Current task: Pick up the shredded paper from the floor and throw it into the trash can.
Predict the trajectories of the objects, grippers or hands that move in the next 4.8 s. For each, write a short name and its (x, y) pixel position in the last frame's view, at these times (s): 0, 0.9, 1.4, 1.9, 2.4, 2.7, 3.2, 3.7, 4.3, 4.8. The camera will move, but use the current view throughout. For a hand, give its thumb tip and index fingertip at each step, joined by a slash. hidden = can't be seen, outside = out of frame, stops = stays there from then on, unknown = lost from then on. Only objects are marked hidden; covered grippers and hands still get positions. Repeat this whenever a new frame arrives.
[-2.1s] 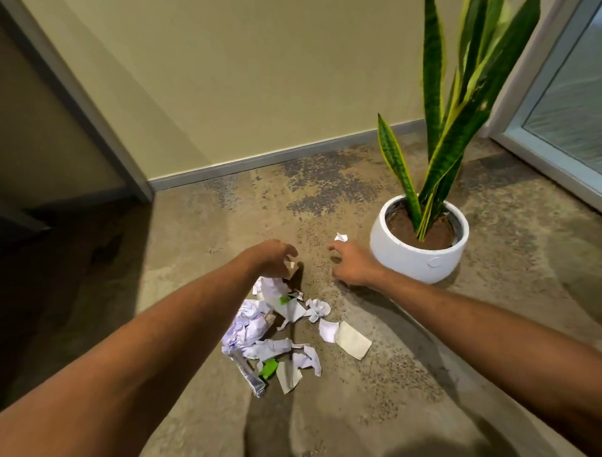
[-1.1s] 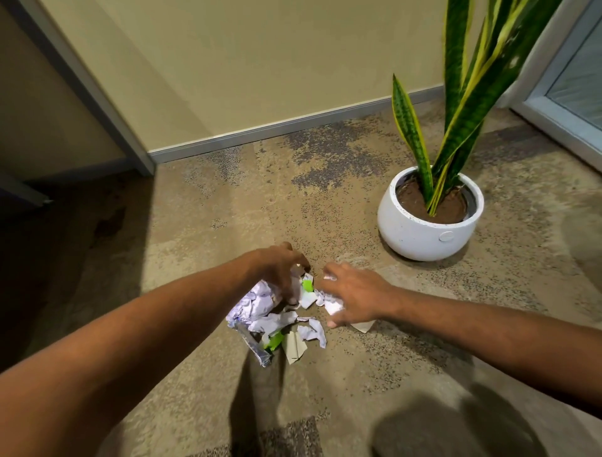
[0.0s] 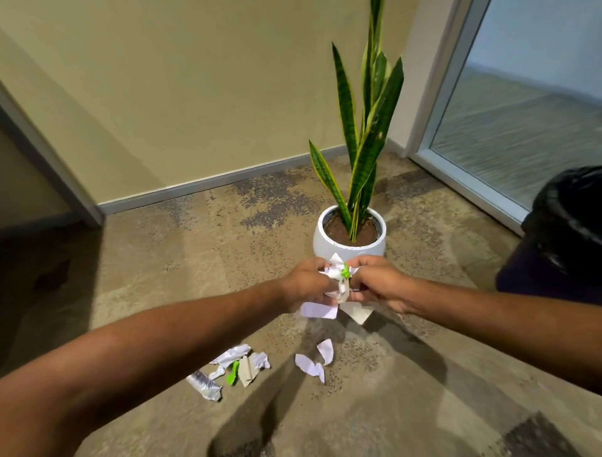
bunch of white and green paper scraps: (339, 283) outside outside outside hidden hidden hidden hidden hidden hidden
bunch of paper scraps with foil wrapper: (230, 369) (230, 369) (230, 369) (230, 369) (230, 369) (230, 369) (230, 369) (218, 377) (237, 374) (318, 345)
left hand: (339, 290)/(342, 276) outside outside (583, 193)/(584, 188) (347, 261)/(348, 262) (268, 304)/(269, 297) (193, 349)/(191, 352) (209, 304)/(215, 296) (224, 309)/(234, 302) (242, 301)/(246, 299)
right hand: (356, 287)/(344, 272) outside outside outside (429, 267)/(422, 265) (352, 343)/(347, 320) (305, 403)/(301, 351) (203, 416)/(218, 352) (244, 379)/(238, 370) (329, 351)/(318, 346)

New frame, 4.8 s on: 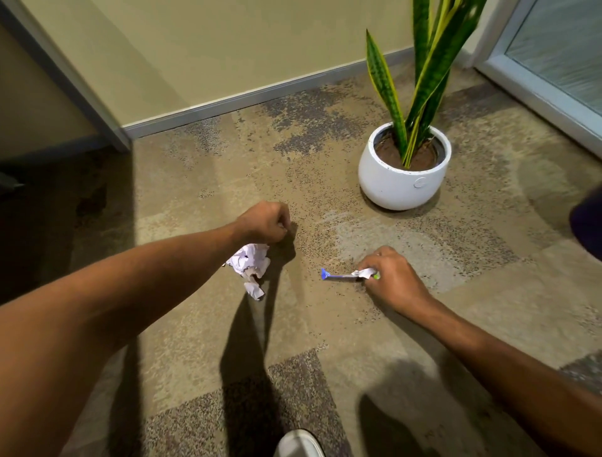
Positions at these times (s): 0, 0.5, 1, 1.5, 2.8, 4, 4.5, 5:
bunch of paper scraps with foil wrapper: (359, 275) (374, 286) (386, 284) (447, 211) outside hidden hidden hidden
crumpled lilac paper wad: (248, 261) (247, 268) (246, 260) (272, 287) (272, 287) (272, 287) (265, 267) (341, 219)
left hand: (282, 229)/(286, 227) (256, 302)/(275, 292) (290, 271)/(285, 264) (435, 207)/(441, 212) outside (261, 282)/(278, 242) (256, 274)/(273, 248) (348, 202)/(345, 200)
right hand: (374, 281)/(363, 276) (396, 291)/(386, 289) (396, 299)/(390, 290) (442, 216)/(445, 207) outside (377, 224)/(371, 219) (348, 245)/(342, 241) (353, 223)/(362, 197)

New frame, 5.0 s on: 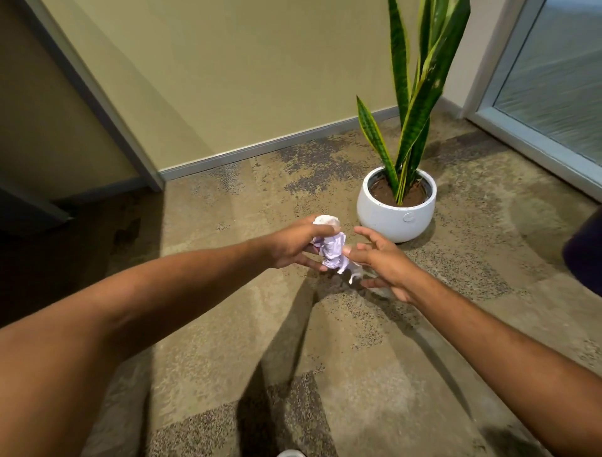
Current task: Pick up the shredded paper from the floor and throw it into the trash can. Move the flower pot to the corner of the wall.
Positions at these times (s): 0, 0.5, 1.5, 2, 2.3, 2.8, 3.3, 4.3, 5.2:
crumpled lilac paper wad: (331, 245) (438, 203) outside outside outside outside outside hidden hidden
snake plant in white pot: (396, 204) (396, 204) (396, 204) (396, 204) (397, 202) (410, 180) outside (453, 32) (439, 96)
left hand: (341, 232)/(340, 231) (435, 161)/(449, 192) (411, 198)/(403, 218) (399, 192)/(381, 226) (397, 196)/(400, 220) (408, 182)/(406, 191) outside (448, 0)/(435, 10) (438, 87)/(419, 94)
right hand: (345, 250)/(355, 228) (432, 197)/(431, 192) outside (467, 170)/(475, 177) (416, 186)/(417, 205) (429, 187)/(441, 181) outside (467, 35)/(454, 54) (452, 98)/(450, 104)

